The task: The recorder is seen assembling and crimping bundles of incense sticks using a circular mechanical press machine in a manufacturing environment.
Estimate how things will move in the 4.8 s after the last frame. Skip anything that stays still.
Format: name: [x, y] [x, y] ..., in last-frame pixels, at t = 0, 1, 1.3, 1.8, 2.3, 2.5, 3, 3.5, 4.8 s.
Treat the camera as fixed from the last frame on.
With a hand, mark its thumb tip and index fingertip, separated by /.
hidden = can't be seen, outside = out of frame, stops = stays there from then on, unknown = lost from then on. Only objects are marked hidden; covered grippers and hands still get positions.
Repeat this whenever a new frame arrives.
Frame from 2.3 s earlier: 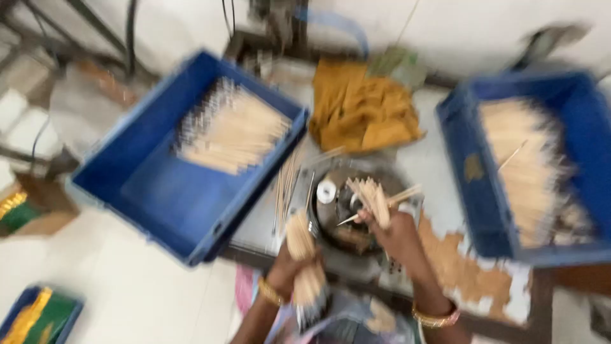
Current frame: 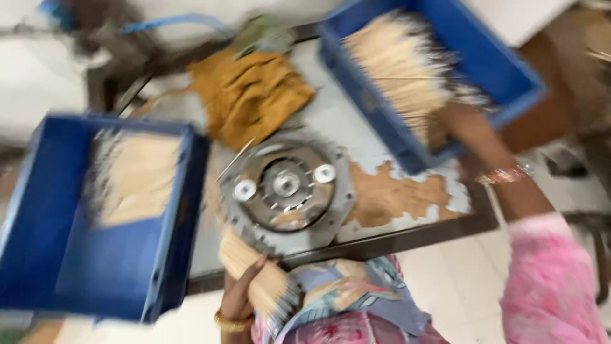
large bundle of wooden sticks with dark tips: [260, 279] [261, 283] [259, 294] [247, 282] [253, 281] [254, 274] [240, 268] [252, 276] [250, 277]
small bunch of wooden sticks: hidden [320, 192] [296, 194] [314, 193] [289, 181] [278, 234] [332, 162] [290, 186] [291, 189]
left hand: [259, 265]/[255, 250] [262, 261]/[258, 252] [257, 276]/[252, 262] [257, 262]/[249, 245] [259, 273]/[256, 258] [271, 270]/[255, 246] [251, 258]/[248, 250] [253, 270]/[255, 259] [254, 269]/[251, 259]
right hand: [439, 121]/[435, 115] [325, 199]/[312, 195] [288, 200]/[290, 197] [320, 187]/[314, 189] [284, 194]/[281, 193] [286, 240]/[279, 240] [328, 172]/[325, 175] [298, 194]/[302, 188] [305, 198]/[307, 195]

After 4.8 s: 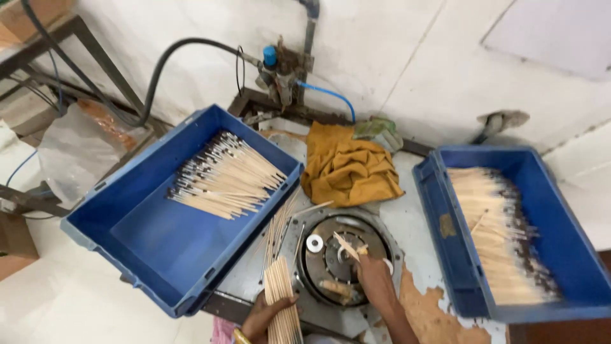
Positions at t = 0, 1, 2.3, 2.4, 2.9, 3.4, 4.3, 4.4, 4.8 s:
large bundle of wooden sticks with dark tips: [283, 304] [287, 306] [291, 297] [294, 298] [294, 309] [285, 297] [287, 302] [287, 304] [302, 301]
small bunch of wooden sticks: [350, 249] [350, 250] [381, 259] [347, 248] [339, 274] [349, 249] [347, 250] [344, 251] [339, 283]
left hand: [293, 299]/[289, 289] [299, 302]/[296, 286] [309, 299]/[304, 278] [308, 294]/[302, 284] [310, 312]/[305, 287] [295, 289]/[290, 280] [296, 297]/[295, 286] [296, 302]/[295, 290] [315, 306]/[312, 283]
right hand: [359, 264]/[361, 263] [359, 262]/[360, 262] [377, 269]/[371, 257] [364, 263]/[365, 262] [345, 291]/[333, 275] [359, 260]/[361, 246] [356, 265]/[360, 260] [355, 261]/[354, 254] [336, 290]/[335, 283]

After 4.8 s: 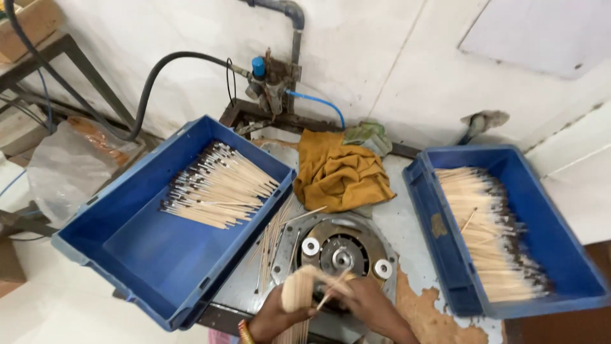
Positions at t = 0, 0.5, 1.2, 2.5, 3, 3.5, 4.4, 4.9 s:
large bundle of wooden sticks with dark tips: [298, 306] [286, 311] [284, 304] [296, 311] [289, 301] [285, 314] [284, 315] [275, 335]
small bunch of wooden sticks: [334, 285] [340, 257] [341, 253] [328, 277] [372, 261] [341, 253] [339, 255] [389, 255]
left hand: [311, 310]/[307, 287] [296, 310]/[295, 298] [296, 294]/[291, 290] [311, 315]/[310, 290] [307, 303]/[300, 282] [301, 313]/[295, 299] [293, 309]/[292, 299] [284, 318]/[284, 310]
right hand: [332, 292]/[331, 286] [352, 267]/[351, 253] [353, 265]/[357, 263] [334, 296]/[326, 292] [373, 273]/[364, 267] [351, 268]/[352, 260] [354, 269]/[354, 263] [374, 251]/[365, 260]

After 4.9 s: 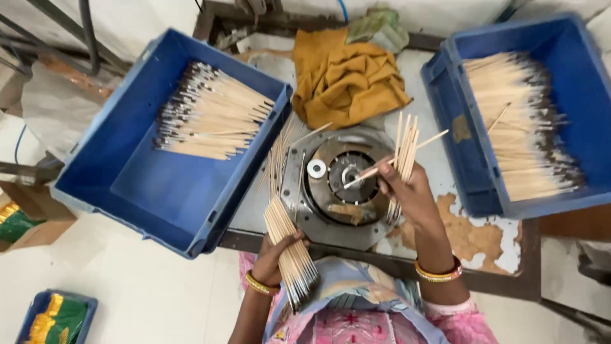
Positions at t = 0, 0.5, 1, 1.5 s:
large bundle of wooden sticks with dark tips: [290, 252] [292, 259] [306, 255] [301, 255]
small bunch of wooden sticks: [403, 167] [396, 182] [389, 191] [578, 165]
left hand: [296, 237]/[296, 230] [298, 243]/[297, 232] [321, 250]/[318, 239] [310, 240]/[307, 231]
right hand: [385, 165]/[376, 175] [376, 184]/[369, 188] [385, 209]/[383, 205] [553, 189]/[569, 170]

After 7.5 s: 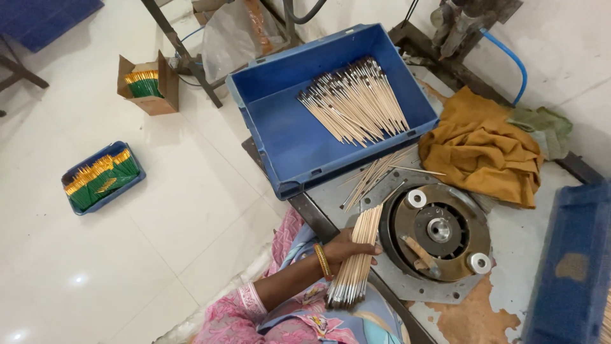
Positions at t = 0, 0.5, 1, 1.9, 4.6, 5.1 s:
large bundle of wooden sticks with dark tips: [356, 258] [355, 256] [359, 256] [373, 265] hidden hidden
small bunch of wooden sticks: hidden hidden hidden [409, 263] [509, 248] [449, 241]
left hand: [377, 251]/[374, 241] [377, 250]/[374, 240] [381, 250]/[378, 240] [386, 278]/[394, 262] unknown

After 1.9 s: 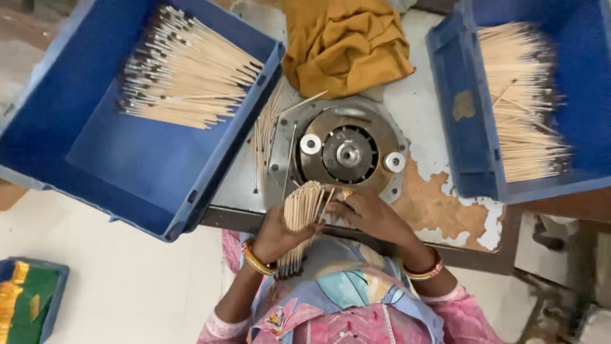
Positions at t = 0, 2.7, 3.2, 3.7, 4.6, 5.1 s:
large bundle of wooden sticks with dark tips: [298, 227] hidden hidden [277, 203] [296, 221] [308, 208]
small bunch of wooden sticks: [327, 204] [396, 133] [352, 152] [372, 176] [335, 186] [348, 186]
right hand: [329, 209]/[331, 203] [392, 174]/[383, 165] [370, 162]/[368, 152] [373, 190]/[365, 168] [342, 200]/[339, 195] [350, 195]/[352, 196]

